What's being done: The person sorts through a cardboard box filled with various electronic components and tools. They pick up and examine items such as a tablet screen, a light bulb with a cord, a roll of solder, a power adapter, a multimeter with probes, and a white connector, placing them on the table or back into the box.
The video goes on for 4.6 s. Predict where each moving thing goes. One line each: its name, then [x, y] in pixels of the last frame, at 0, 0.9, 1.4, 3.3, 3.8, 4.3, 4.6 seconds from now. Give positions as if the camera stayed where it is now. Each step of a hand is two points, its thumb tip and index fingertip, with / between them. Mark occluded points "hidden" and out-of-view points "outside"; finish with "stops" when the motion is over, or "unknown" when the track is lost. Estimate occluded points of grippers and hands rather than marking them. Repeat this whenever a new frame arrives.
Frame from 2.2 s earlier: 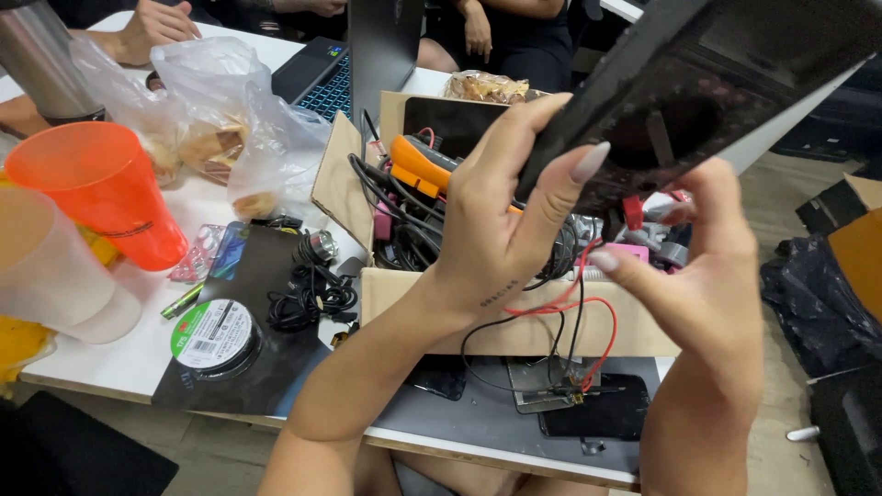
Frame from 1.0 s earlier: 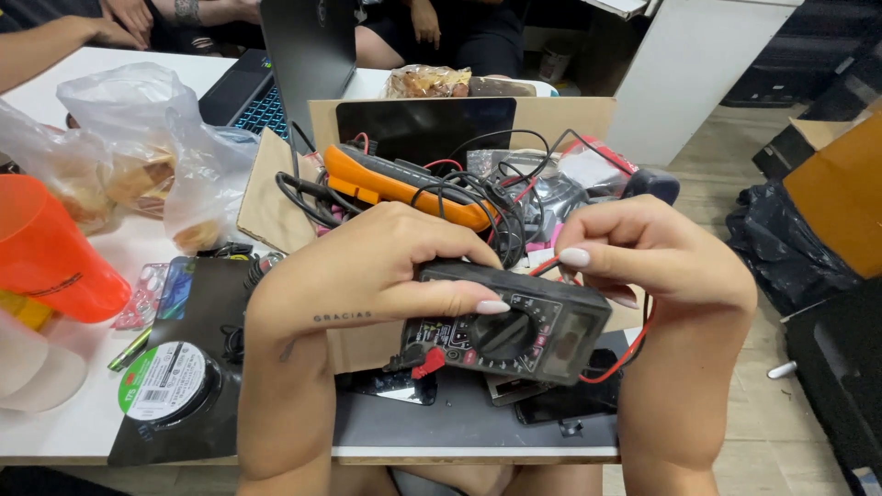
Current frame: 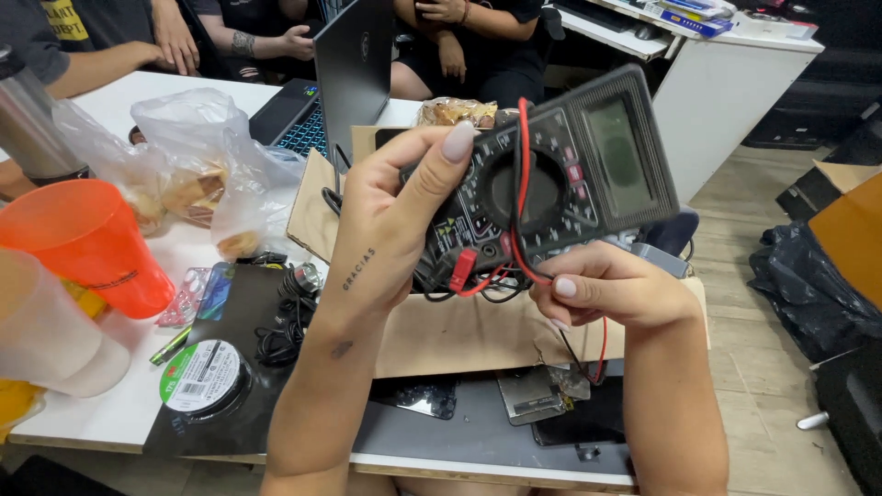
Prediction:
black multimeter with red and black probe leads: [540, 179] [508, 199] [505, 266] [487, 268] [454, 262] [530, 237] [541, 220]
left hand: [467, 140]/[493, 152] [500, 169]/[478, 178] [492, 199]/[504, 212] [548, 240]/[528, 234] [531, 244]/[518, 214] [549, 261]/[517, 195] [542, 278]/[518, 148]
right hand: [550, 285]/[557, 309] [563, 225]/[540, 257] [525, 254]/[532, 271] unknown

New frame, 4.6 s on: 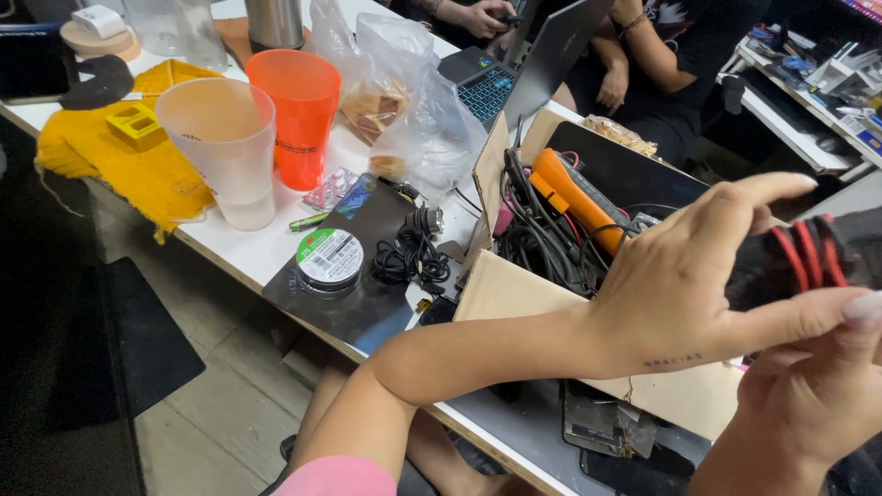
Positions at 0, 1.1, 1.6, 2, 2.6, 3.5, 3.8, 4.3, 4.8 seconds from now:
black multimeter with red and black probe leads: [813, 262] [367, 187] [383, 213] [380, 212] [392, 214] stops
white plastic screw clamp: hidden [707, 343] [707, 343] [707, 343] [696, 339] [742, 331] [756, 333] [772, 288] [791, 286]
left hand: [832, 309]/[802, 190] [376, 148]/[371, 172] [401, 181]/[381, 197] [395, 183]/[355, 202] [406, 199]/[383, 173] [641, 279]/[640, 275] [707, 343]/[725, 295] [717, 287]/[722, 260] [765, 263]/[688, 282]
right hand: [871, 306]/[832, 295] [837, 308]/[771, 295] outside/[857, 289] outside/[875, 295] [712, 344]/[716, 333] [760, 322]/[755, 324] [794, 327]/[784, 317] [824, 298]/[813, 265] [821, 321]/[846, 275]

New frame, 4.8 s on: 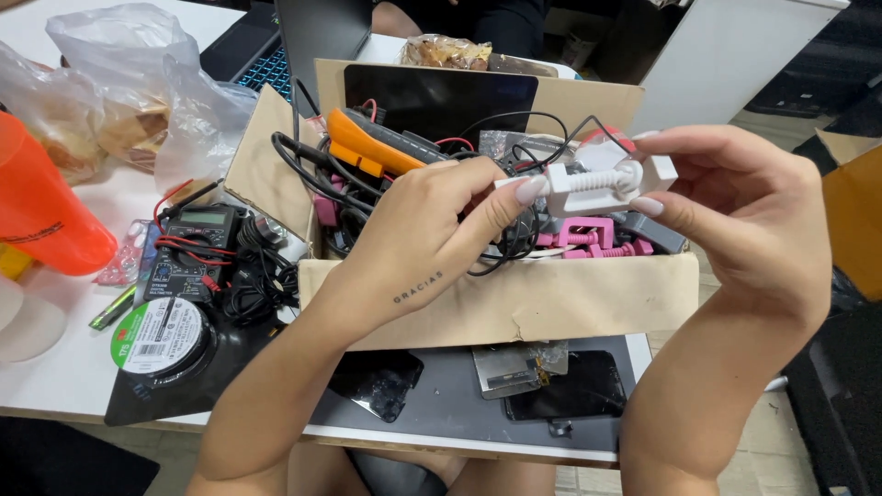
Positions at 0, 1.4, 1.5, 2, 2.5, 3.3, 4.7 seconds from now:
left hand: [530, 186]/[484, 229] [518, 180]/[501, 226] [522, 181]/[509, 228] [516, 181]/[514, 214] [505, 190]/[519, 170] [501, 187]/[510, 183] [503, 175]/[507, 121]
right hand: [635, 206]/[643, 145] [619, 202]/[644, 166] [623, 202]/[649, 170] [611, 209]/[630, 165] [624, 197]/[635, 141] [632, 202]/[646, 140] [622, 205]/[649, 157]

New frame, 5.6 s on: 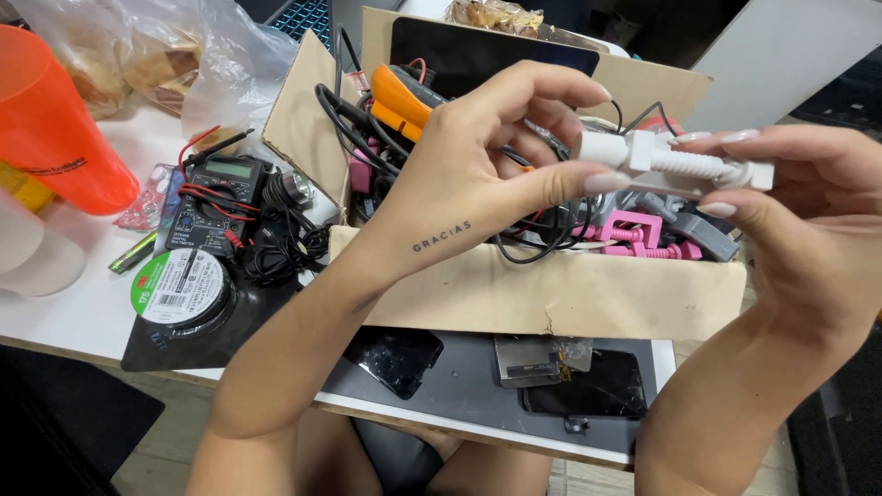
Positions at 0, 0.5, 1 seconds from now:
left hand: [611, 185]/[602, 106] [601, 170]/[596, 148] [598, 172]/[610, 138]

